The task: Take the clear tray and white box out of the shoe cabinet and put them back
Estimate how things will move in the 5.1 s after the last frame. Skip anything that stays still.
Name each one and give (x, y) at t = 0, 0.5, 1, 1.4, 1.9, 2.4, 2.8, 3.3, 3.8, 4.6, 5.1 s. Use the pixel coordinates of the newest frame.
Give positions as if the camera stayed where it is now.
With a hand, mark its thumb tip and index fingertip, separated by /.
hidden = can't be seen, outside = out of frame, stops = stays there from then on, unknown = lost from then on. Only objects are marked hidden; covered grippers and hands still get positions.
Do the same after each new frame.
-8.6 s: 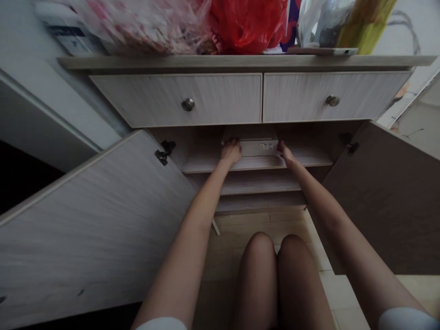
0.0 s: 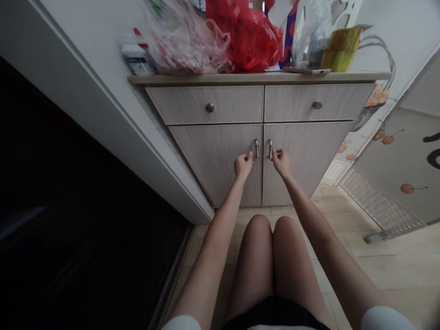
left cabinet door: (223, 166) (223, 166) (223, 166) (223, 168) (221, 173) (209, 181) (185, 196) (158, 203) (143, 202) stops
right cabinet door: (302, 163) (302, 163) (302, 163) (303, 165) (307, 170) (321, 173) (341, 186) (370, 190) (380, 188) stops
clear plastic tray: (272, 147) (272, 147) (272, 147) (272, 147) (272, 147) (272, 147) (272, 147) (272, 147) (272, 147) (272, 148) (274, 164)
left hand: (252, 152)/(252, 161) (242, 163)/(246, 179) (255, 150)/(255, 155) (256, 156)/(258, 157) (238, 184)/(239, 183) (212, 204)/(213, 203) (168, 225)/(166, 224) (125, 233)/(126, 238) (102, 248)/(84, 239) (253, 151)/(255, 152) (253, 173)/(254, 173)
right hand: (272, 148)/(273, 156) (283, 159)/(280, 176) (269, 150)/(270, 150) (272, 153)/(269, 154) (293, 178)/(291, 177) (322, 195)/(317, 193) (360, 212)/(355, 209) (417, 218)/(410, 218) (419, 216)/(406, 192) (292, 148)/(291, 150) (299, 170)/(299, 170)

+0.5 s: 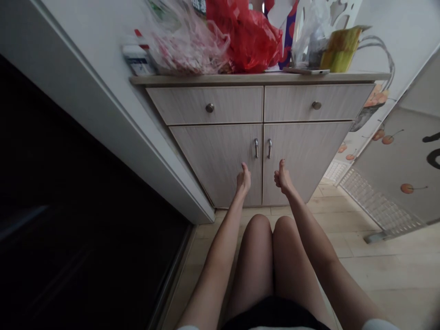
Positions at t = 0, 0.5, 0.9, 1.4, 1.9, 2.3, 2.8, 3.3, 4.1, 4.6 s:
left cabinet door: (223, 166) (223, 166) (223, 167) (221, 173) (209, 181) (185, 195) (159, 202) (144, 201) stops
right cabinet door: (302, 163) (302, 163) (302, 165) (307, 170) (321, 173) (341, 186) (369, 190) (379, 187) stops
clear plastic tray: (272, 147) (272, 147) (272, 147) (272, 147) (272, 147) (272, 147) (272, 147) (272, 147) (272, 148) (274, 164)
left hand: (242, 163)/(246, 179) (255, 150)/(255, 155) (256, 156)/(257, 157) (237, 184)/(239, 183) (212, 203)/(213, 202) (168, 224)/(167, 223) (126, 232)/(127, 237) (103, 247)/(86, 237) (253, 151)/(255, 152) (253, 172)/(254, 173)
right hand: (283, 159)/(279, 176) (269, 150)/(269, 150) (271, 153)/(269, 154) (293, 177)/(290, 177) (321, 195)/(316, 192) (359, 212)/(354, 208) (416, 217)/(409, 218) (418, 216)/(404, 192) (292, 148)/(291, 150) (298, 169)/(299, 170)

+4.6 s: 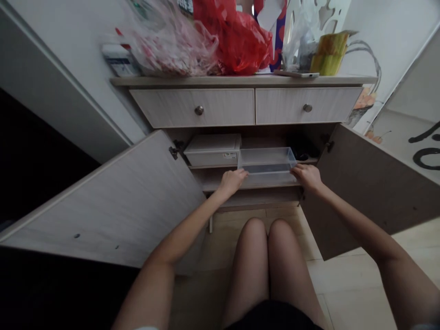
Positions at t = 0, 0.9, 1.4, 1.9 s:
clear plastic tray: (267, 167) (266, 205) stops
left hand: (245, 176)/(247, 176) (243, 224)/(244, 222) (237, 202)/(243, 202) (236, 204)/(239, 204)
right hand: (292, 172)/(292, 172) (298, 220)/(292, 220) (291, 207)/(290, 206) (290, 154)/(293, 153)

